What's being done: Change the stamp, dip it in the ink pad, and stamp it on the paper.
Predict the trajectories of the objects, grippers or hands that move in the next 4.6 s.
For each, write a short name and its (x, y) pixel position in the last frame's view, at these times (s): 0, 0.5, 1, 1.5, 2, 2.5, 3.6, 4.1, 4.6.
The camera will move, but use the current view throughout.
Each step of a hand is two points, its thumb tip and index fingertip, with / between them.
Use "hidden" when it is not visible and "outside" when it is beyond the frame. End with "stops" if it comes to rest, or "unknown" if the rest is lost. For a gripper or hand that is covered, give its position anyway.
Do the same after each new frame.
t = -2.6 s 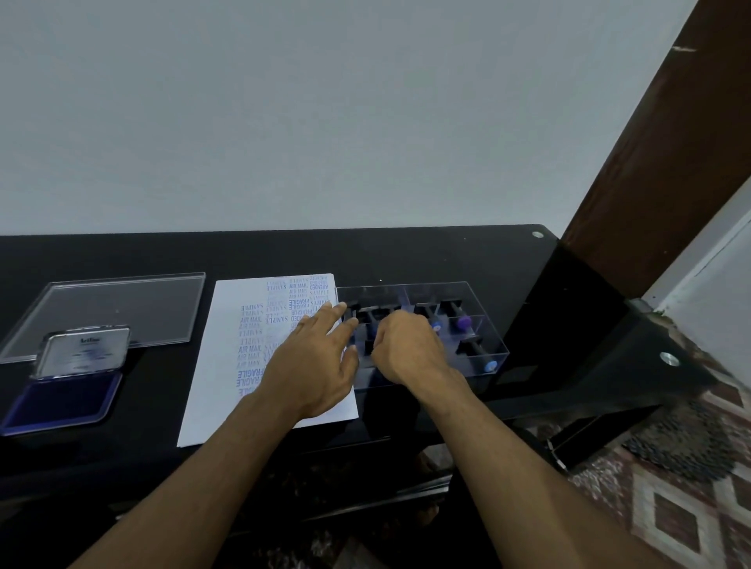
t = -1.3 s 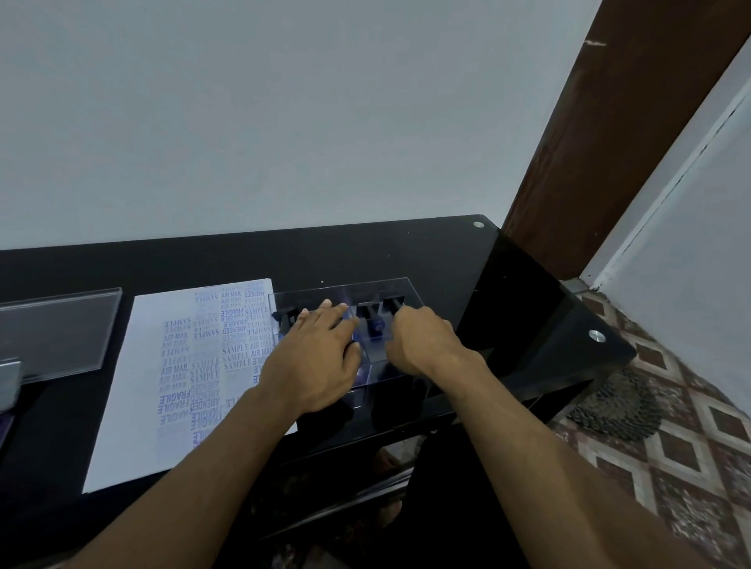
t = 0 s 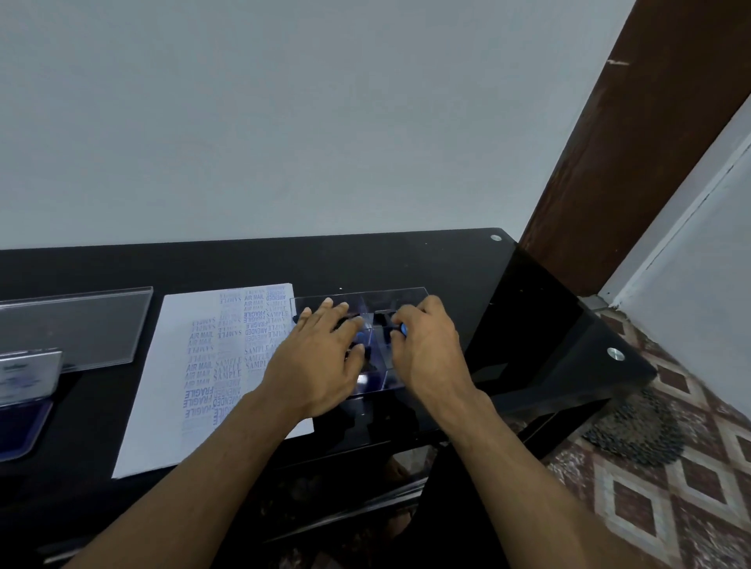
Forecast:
black rubber stamp with blue knob: (397, 325) (220, 338) outside outside outside outside outside (107, 348) (189, 303)
left hand: (359, 342)/(360, 315) (172, 383)/(169, 343) outside outside outside outside outside (72, 383)/(70, 346) (164, 328)/(160, 303)
right hand: (397, 328)/(396, 325) (223, 325)/(220, 309) outside outside outside outside outside (113, 340)/(106, 332) (190, 294)/(189, 282)

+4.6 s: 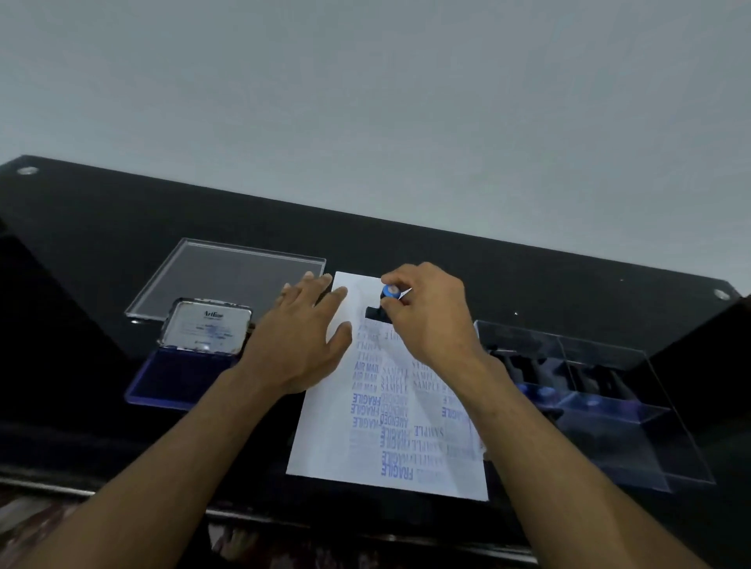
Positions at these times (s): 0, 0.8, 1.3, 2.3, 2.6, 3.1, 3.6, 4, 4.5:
black rubber stamp with blue knob: (384, 304) (373, 292) (374, 295) (373, 295) (373, 294) (424, 272) (415, 278) (411, 280) (313, 299)
left hand: (349, 320)/(341, 286) (346, 312)/(346, 290) (345, 314)/(345, 292) (347, 313)/(346, 291) (346, 314)/(346, 290) (345, 312)/(346, 289) (347, 311)/(347, 288) (346, 312)/(347, 288) (262, 311)/(262, 278)
right hand: (385, 293)/(383, 277) (373, 281)/(372, 268) (372, 285)/(372, 274) (372, 285)/(373, 273) (372, 283)/(374, 272) (441, 265)/(442, 256) (436, 270)/(435, 260) (429, 270)/(428, 260) (328, 288)/(325, 274)

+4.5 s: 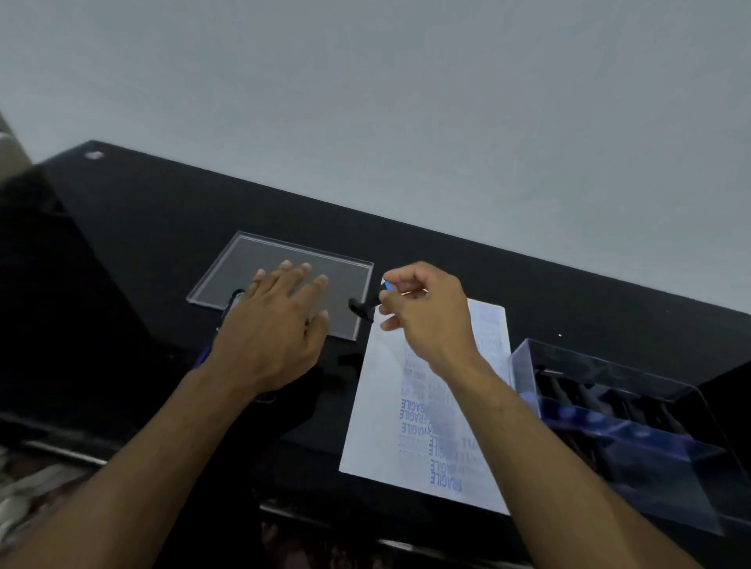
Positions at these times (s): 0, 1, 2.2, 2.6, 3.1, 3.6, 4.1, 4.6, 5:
black rubber stamp with blue knob: (372, 303) (220, 357) (219, 357) (219, 357) (225, 354) (370, 339) (438, 318) (431, 293) (427, 296)
left hand: (322, 311)/(319, 278) (175, 378)/(180, 337) (177, 378)/(181, 338) (176, 378)/(181, 338) (173, 374)/(181, 330) (299, 350)/(302, 312) (394, 331)/(390, 297) (396, 310)/(395, 286) (396, 313)/(394, 288)
right hand: (387, 293)/(386, 279) (226, 342)/(220, 337) (228, 346)/(219, 348) (232, 349)/(224, 352) (229, 350)/(225, 340) (369, 331)/(367, 311) (443, 308)/(444, 288) (436, 284)/(433, 273) (432, 284)/(429, 274)

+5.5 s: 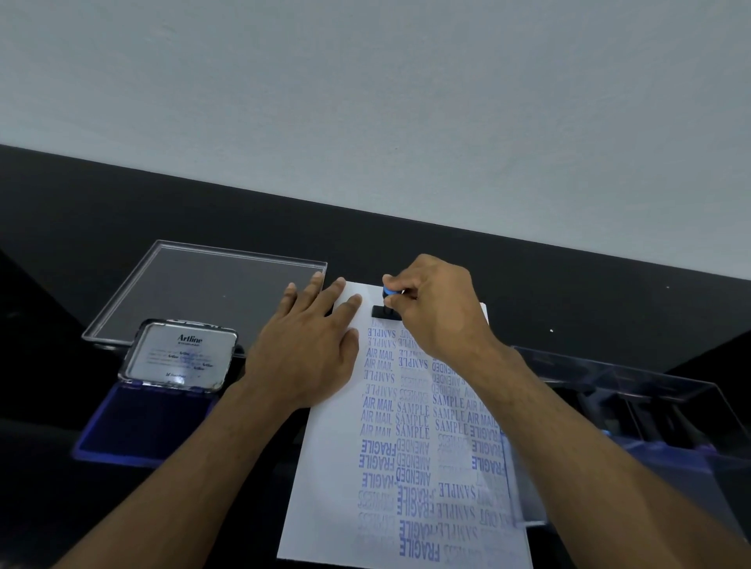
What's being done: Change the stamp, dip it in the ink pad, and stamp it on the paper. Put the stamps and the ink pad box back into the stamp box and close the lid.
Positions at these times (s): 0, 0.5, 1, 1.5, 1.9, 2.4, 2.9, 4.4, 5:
black rubber stamp with blue knob: (387, 304) (386, 306) (386, 307) (384, 307) (384, 308) (393, 304) (435, 296) (602, 468) (569, 491)
left hand: (354, 328)/(354, 296) (354, 328)/(353, 297) (353, 329)/(351, 299) (354, 328)/(353, 295) (353, 328)/(352, 298) (354, 329)/(354, 294) (352, 328)/(354, 293) (518, 463)/(509, 392) (509, 490)/(486, 420)
right hand: (392, 291)/(389, 280) (391, 290)/(386, 283) (397, 288)/(391, 296) (389, 292)/(385, 290) (389, 292)/(385, 291) (399, 288)/(395, 276) (458, 286)/(455, 278) (600, 468)/(596, 442) (572, 493)/(567, 486)

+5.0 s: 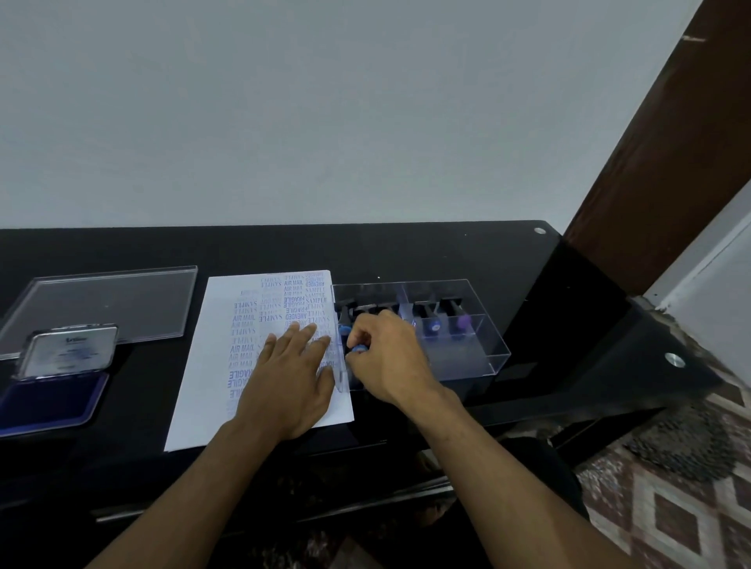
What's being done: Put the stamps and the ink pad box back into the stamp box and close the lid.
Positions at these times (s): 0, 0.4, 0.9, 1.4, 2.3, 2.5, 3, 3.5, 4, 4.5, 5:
black rubber stamp with blue knob: (357, 351) (357, 372) stops
Artline ink pad case: (59, 377) (59, 377) (59, 377) (59, 377) (59, 377) (50, 380) (43, 400) (53, 398) (222, 343) (391, 325) (448, 333)
left hand: (328, 367)/(325, 339) (329, 366)/(325, 335) (299, 358)/(296, 324) (95, 394)/(94, 359) (15, 431)/outside (14, 430)/outside (1, 434)/outside (20, 436)/(10, 399) (192, 372)/(180, 340) (377, 347)/(368, 320) (443, 349)/(432, 321)
right hand: (359, 352)/(352, 346) (354, 353)/(354, 360) (318, 345)/(325, 323) (120, 383)/(151, 329) (79, 346)/(103, 311) (60, 337)/(68, 315) (61, 415)/(63, 398) (57, 414)/(73, 383) (251, 356)/(248, 341) (423, 346)/(417, 323) (489, 346)/(478, 327)

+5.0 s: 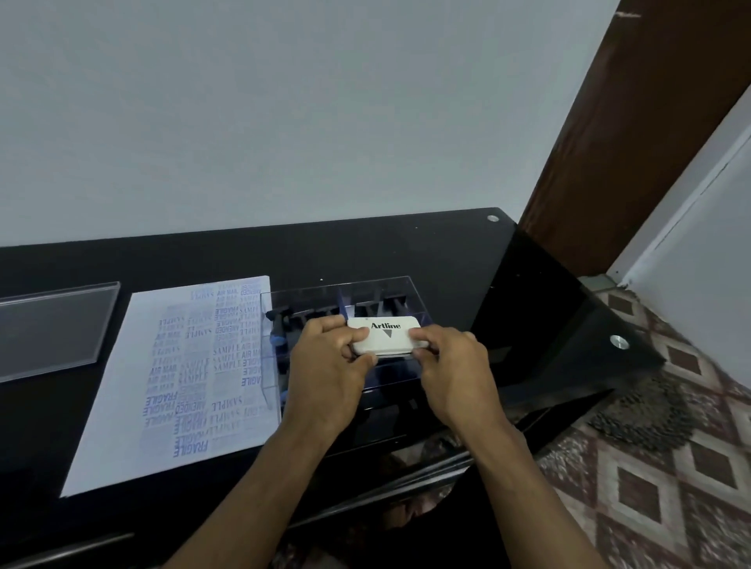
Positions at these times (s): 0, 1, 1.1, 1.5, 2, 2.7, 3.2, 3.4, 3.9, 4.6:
Artline ink pad case: (385, 336) (399, 355) (398, 354) (383, 353) stops
clear plastic box lid: (47, 330) (47, 330) (47, 330) (47, 330) (47, 330) (47, 330) (43, 339) (45, 343) (153, 331) (345, 325)
left hand: (374, 355)/(363, 326) (389, 357)/(388, 348) (384, 353)/(383, 339) (354, 354)/(347, 326) (126, 388)/(125, 347) outside outside outside (77, 346)/(42, 316) (311, 328)/(281, 302)
right hand: (423, 347)/(412, 328) (419, 350)/(421, 335) (419, 350)/(420, 333) (386, 348)/(386, 318) (180, 371)/(210, 316) outside/(43, 307) outside/(62, 306) outside/(64, 312) (132, 318)/(177, 303) (364, 317)/(381, 313)

